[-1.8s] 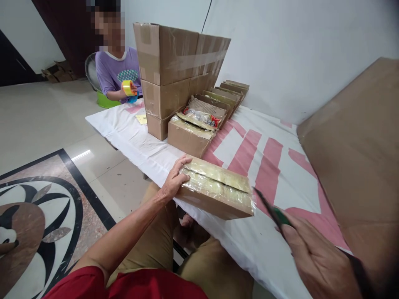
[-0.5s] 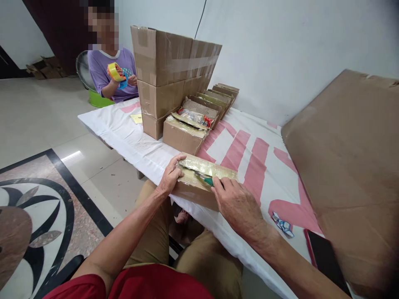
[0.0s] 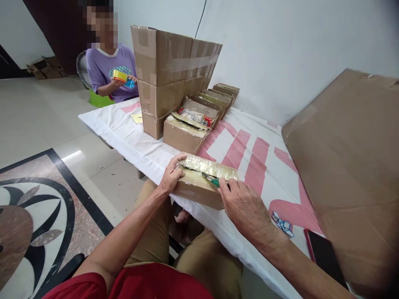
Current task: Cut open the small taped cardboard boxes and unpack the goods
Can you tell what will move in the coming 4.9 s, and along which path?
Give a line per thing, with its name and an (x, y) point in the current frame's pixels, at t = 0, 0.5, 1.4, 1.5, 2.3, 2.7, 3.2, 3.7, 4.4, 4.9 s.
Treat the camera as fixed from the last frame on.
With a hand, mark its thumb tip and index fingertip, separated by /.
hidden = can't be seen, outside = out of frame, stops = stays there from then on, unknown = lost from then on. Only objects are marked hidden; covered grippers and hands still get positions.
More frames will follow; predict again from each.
small taped cardboard box: (203, 182) (205, 182) (209, 182) (209, 181) (210, 184) (209, 182) (207, 181) (215, 217) (207, 177) (250, 188)
green utility knife: (216, 182) (242, 193) (268, 236) stops
red snack bag: hidden hidden hidden hidden (205, 186) (199, 183) (205, 175) (218, 155) (142, 144) (155, 151)
left hand: (181, 174)/(186, 158) (181, 174)/(185, 158) (180, 178)/(178, 169) (181, 177)/(179, 169) (178, 183)/(173, 183) (174, 180)/(174, 182) (172, 176)/(176, 166) (206, 189)/(195, 154) (139, 159)/(132, 149) (142, 158)/(143, 154)
right hand: (224, 187)/(221, 181) (249, 198)/(246, 192) (242, 185)/(238, 169) (238, 182)/(232, 170) (237, 168)/(235, 161) (213, 186)/(214, 194) unknown

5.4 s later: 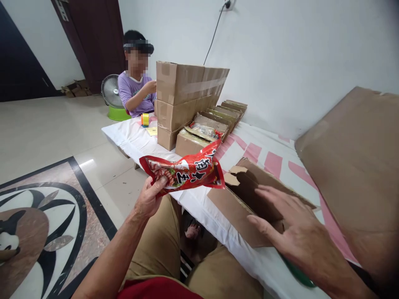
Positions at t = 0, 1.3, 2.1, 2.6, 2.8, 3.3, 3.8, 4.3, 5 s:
small taped cardboard box: (256, 202) (256, 202) (256, 202) (256, 202) (256, 202) (256, 202) (256, 202) (261, 207) (185, 163)
red snack bag: (185, 171) (329, 64) (181, 164) (191, 157) (192, 157) (189, 156) (189, 156) (189, 156) hidden
left hand: (167, 176)/(171, 170) (245, 69)/(235, 66) (166, 162)/(167, 158) (178, 153)/(178, 152) (177, 157)/(175, 149) (168, 157)/(165, 146) (212, 192)/(213, 171) (230, 179)/(226, 175) (161, 152)/(155, 148)
right hand: (248, 212)/(251, 189) (327, 115)/(338, 103) (193, 176)/(191, 173) (196, 168)/(200, 168) (196, 170)/(202, 167) (190, 217)/(185, 205) (272, 266)/(300, 254) (274, 236)/(287, 223) (195, 179)/(206, 166)

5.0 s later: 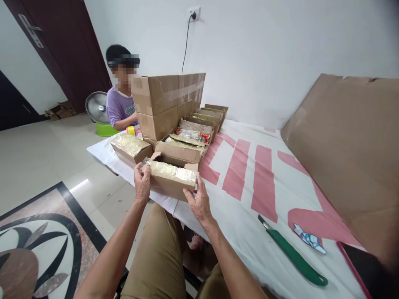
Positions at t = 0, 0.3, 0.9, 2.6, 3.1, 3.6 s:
small taped cardboard box: (173, 172) (172, 171) (169, 170) hidden (185, 150) (185, 150)
left hand: (146, 165)/(141, 162) (148, 161)/(143, 159) (170, 192)/(152, 180) unknown
right hand: (185, 188)/(195, 172) (183, 194)/(196, 176) (203, 196)/(201, 184) (203, 199)/(199, 188) (224, 207)/(211, 192) unknown

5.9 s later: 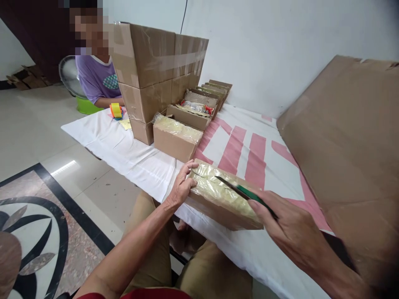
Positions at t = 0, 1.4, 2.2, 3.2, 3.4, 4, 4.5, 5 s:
green utility knife: (251, 195) (319, 214) hidden hidden (278, 249) stops
small taped cardboard box: (224, 198) (221, 195) (219, 197) (225, 206) (227, 202) (228, 199) (230, 199) (229, 195)
green and white milk carton: hidden hidden hidden (225, 207) (225, 207) (225, 207) (212, 198) (253, 191)
left hand: (194, 184)/(198, 167) (193, 182)/(193, 162) (195, 188)/(189, 175) (199, 201)/(204, 198) (198, 206)/(203, 204) (201, 200)/(205, 198) (203, 201)/(207, 198) (213, 196)/(205, 172)
right hand: (253, 200)/(241, 191) (332, 216)/(323, 217) (234, 210)/(231, 198) (244, 206)/(234, 194) (241, 190)/(238, 175) (234, 187)/(227, 178) (220, 204)/(216, 206) (257, 197)/(243, 177)

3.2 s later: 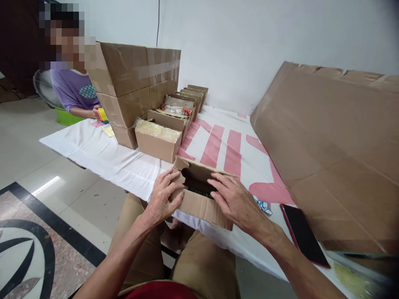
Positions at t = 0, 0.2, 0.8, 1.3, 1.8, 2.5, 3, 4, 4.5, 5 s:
small taped cardboard box: (203, 193) (205, 189) (205, 186) (206, 186) (205, 182) stops
green and white milk carton: (199, 192) (199, 192) (199, 192) (192, 188) (212, 171) (212, 160) (279, 4) (145, 163) (153, 157) (151, 157)
left hand: (180, 192)/(184, 188) (178, 196)/(183, 193) (181, 190)/(185, 188) (183, 191)/(186, 188) (185, 182)/(177, 163) (189, 151)/(176, 141) outside/(178, 9) (136, 161)/(132, 160) (146, 153)/(143, 154) (143, 161)/(138, 154)
right hand: (214, 189)/(207, 181) (214, 177)/(211, 165) (208, 175)/(202, 169) (200, 193)/(197, 195) (218, 177)/(209, 164) (231, 181)/(231, 156) unknown

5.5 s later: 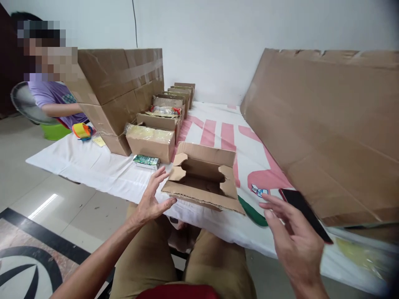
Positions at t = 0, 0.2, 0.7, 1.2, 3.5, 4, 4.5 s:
small taped cardboard box: (204, 177) (205, 176) (204, 181) (200, 180) (139, 162) stops
left hand: (174, 197)/(169, 174) (178, 180)/(166, 161) (181, 173)/(171, 158) (171, 177)/(168, 167) (143, 180)/(125, 169) (145, 178)/(126, 167) unknown
right hand: (267, 210)/(264, 197) (259, 188)/(250, 179) (244, 160)/(232, 165) (224, 194)/(226, 172) (157, 182)/(163, 167) (159, 182)/(164, 165) (159, 186)/(162, 168)

